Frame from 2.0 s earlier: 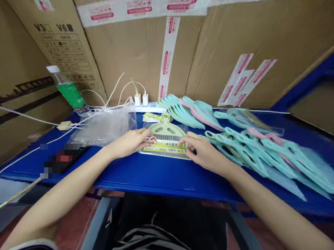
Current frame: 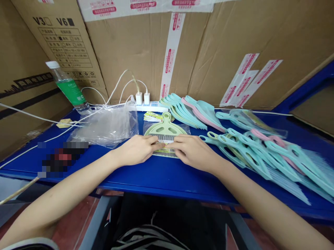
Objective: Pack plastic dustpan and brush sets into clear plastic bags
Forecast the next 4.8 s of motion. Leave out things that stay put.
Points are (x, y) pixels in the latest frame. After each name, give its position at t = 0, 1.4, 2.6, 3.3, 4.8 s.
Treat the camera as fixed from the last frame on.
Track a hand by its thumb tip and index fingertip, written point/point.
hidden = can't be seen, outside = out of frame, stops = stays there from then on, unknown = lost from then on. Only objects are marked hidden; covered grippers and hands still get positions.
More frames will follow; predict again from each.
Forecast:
left hand: (153, 148)/(164, 146) (147, 146)/(157, 149) (149, 146)/(159, 149) (143, 142)/(153, 149) (155, 142)/(150, 146)
right hand: (176, 147)/(165, 151) (179, 146)/(171, 153) (183, 148)/(173, 153) (197, 146)/(187, 154) (188, 142)/(183, 149)

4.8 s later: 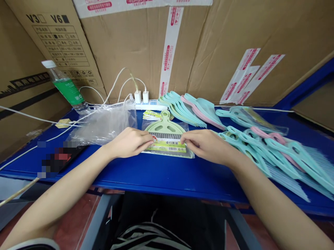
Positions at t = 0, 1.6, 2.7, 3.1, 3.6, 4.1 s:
left hand: (153, 141)/(149, 145) (151, 145)/(151, 151) (142, 142)/(141, 150) (142, 141)/(137, 148) (153, 141)/(147, 145) (158, 150)/(161, 146)
right hand: (187, 140)/(181, 148) (181, 145)/(169, 150) (188, 143)/(188, 153) (191, 142)/(193, 152) (187, 140)/(184, 148) (177, 144)/(166, 148)

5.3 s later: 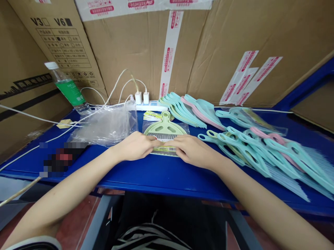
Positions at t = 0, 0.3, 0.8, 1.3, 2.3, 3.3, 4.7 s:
left hand: (150, 146)/(158, 147) (146, 144)/(152, 148) (146, 143)/(146, 149) (145, 142)/(144, 149) (141, 140)/(142, 148) (147, 144)/(158, 148) (147, 146)/(158, 148)
right hand: (177, 147)/(162, 148) (178, 147)/(163, 149) (180, 145)/(171, 151) (183, 143)/(185, 154) (189, 141)/(192, 151) (179, 146)/(165, 148) (179, 145)/(168, 150)

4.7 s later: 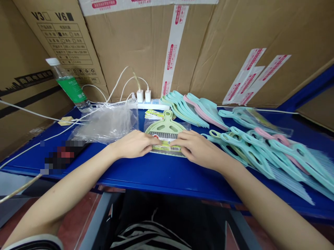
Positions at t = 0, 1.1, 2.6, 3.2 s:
left hand: (149, 144)/(159, 147) (144, 141)/(151, 146) (148, 141)/(142, 147) (146, 144)/(148, 151)
right hand: (181, 144)/(169, 149) (191, 140)/(186, 151) (194, 141)/(193, 138) (180, 127)/(180, 119)

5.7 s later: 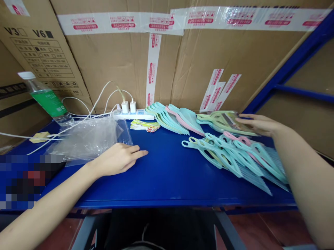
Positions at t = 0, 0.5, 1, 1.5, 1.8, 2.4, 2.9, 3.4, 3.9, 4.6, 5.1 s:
teal plastic dustpan: (188, 117) (188, 117) (188, 117) (188, 117) (188, 117) (188, 117) (188, 117) (193, 118) (194, 118) (162, 132) (162, 152)
teal hand brush: (262, 155) (262, 155) (262, 155) (262, 155) (262, 155) (271, 158) (262, 145) (255, 140) (251, 143) (249, 145) (209, 138)
left hand: (135, 157)/(147, 153) (136, 157)/(147, 154) (136, 158)/(147, 156) (137, 159)/(147, 156) (138, 159)/(147, 156) (140, 157)/(148, 155) (145, 152)/(149, 149) (185, 123)/(188, 122) (186, 120)/(184, 122) (158, 147)/(157, 150) (158, 165)/(154, 169)

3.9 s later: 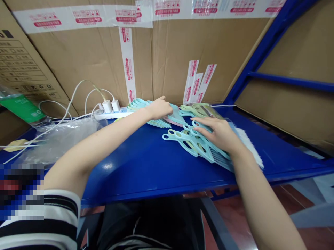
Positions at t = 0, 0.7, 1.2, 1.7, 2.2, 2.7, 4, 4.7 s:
teal plastic dustpan: (174, 112) (140, 129) (139, 148) (136, 159) (136, 164) (136, 164) (144, 162) (144, 163)
teal hand brush: (219, 131) (216, 133) (172, 130) (135, 150) (133, 150) (129, 154) (135, 163) (134, 165)
left hand: (164, 115)/(163, 117) (131, 143)/(133, 147) (132, 161)/(131, 166) (130, 166)/(126, 171) (110, 131)/(103, 142) (113, 142)/(104, 155) (111, 150)/(112, 154) (119, 150)/(109, 155)
right hand: (192, 127)/(185, 122) (191, 128)/(185, 125) (148, 133)/(144, 128) (113, 144)/(112, 140) (109, 154)/(109, 149) (105, 162)/(105, 156) (120, 148)/(118, 152) (117, 150)/(128, 155)

